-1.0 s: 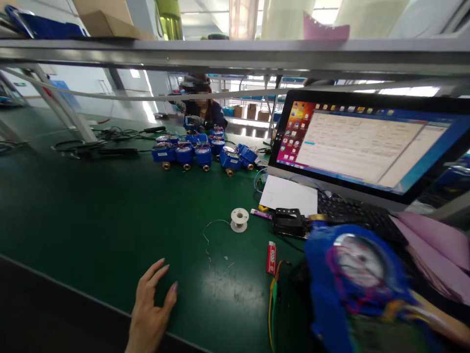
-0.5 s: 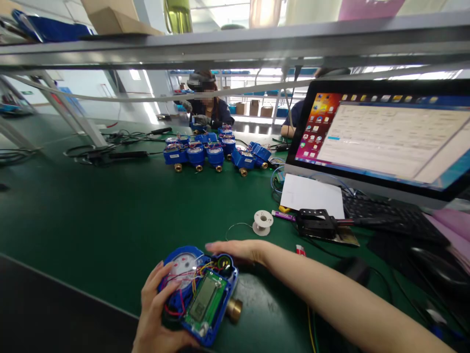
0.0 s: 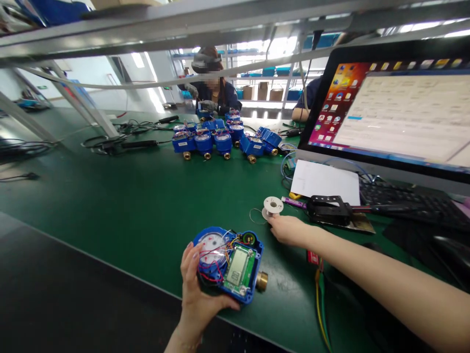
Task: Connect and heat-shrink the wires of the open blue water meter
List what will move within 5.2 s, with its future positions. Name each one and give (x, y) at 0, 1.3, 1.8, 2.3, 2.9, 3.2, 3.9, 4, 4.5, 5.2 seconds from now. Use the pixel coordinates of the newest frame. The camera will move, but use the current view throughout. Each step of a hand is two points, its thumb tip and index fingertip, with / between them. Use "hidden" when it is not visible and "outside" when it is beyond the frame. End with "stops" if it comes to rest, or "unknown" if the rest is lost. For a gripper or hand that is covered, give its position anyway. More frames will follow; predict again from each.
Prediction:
open blue water meter: (228, 263) (259, 288) (259, 291) (257, 292) (256, 288) (256, 288) (260, 287) (261, 286) (265, 284) (261, 283)
red lighter: (314, 258) (314, 258) (314, 258) (314, 258) (314, 258) (314, 258) (314, 258) (314, 258) (314, 258) (305, 249)
left hand: (238, 300)/(195, 256) (236, 308)/(233, 243) (228, 242)/(238, 233) (260, 258)/(250, 256) (257, 253)/(248, 255) (259, 261)/(251, 262) (256, 266)/(259, 266) (253, 267)/(259, 267) (259, 267)/(260, 272) (254, 268)/(253, 273)
right hand: (270, 233)/(269, 232) (295, 313)/(284, 283) (275, 266)/(272, 271) (260, 258)/(259, 261) (267, 267)/(266, 270) (266, 266)/(262, 267) (270, 263)/(267, 265) (270, 262)/(266, 266) (318, 245)/(309, 243) (312, 244)/(310, 239)

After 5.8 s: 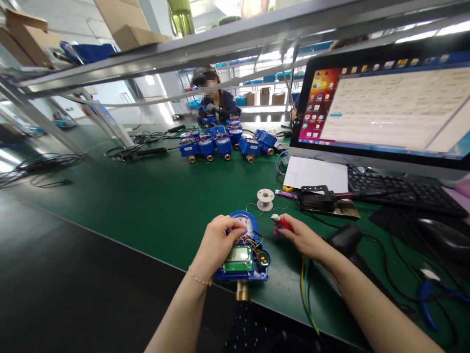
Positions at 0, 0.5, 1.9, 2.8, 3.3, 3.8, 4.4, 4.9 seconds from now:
red lighter: (283, 223) (273, 240) (271, 246) (269, 244) (268, 242) stops
left hand: (243, 230)/(245, 233) (250, 228)/(251, 231) stops
right hand: (280, 231)/(276, 230) (269, 222)/(273, 253) (266, 233)/(275, 259) (264, 230)/(273, 254) (263, 229)/(270, 252) (262, 228)/(270, 250) (263, 222)/(270, 251) (261, 226)/(269, 250)

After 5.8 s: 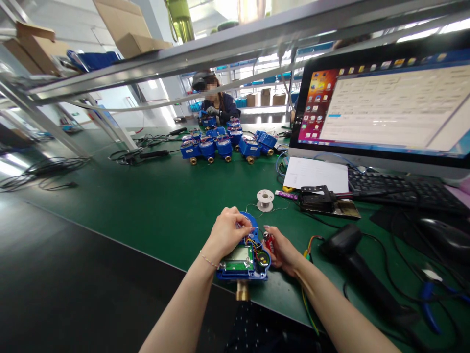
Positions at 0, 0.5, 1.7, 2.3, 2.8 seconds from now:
red lighter: (269, 243) (270, 246) (286, 221) stops
left hand: (251, 229)/(251, 231) (252, 229)/(252, 232) (244, 226)/(244, 228) (249, 224)/(244, 233) (219, 271)/(231, 223)
right hand: (265, 226)/(271, 255) (265, 231)/(274, 257) (258, 239)/(257, 243) (264, 252)/(267, 242) (274, 262)/(272, 244)

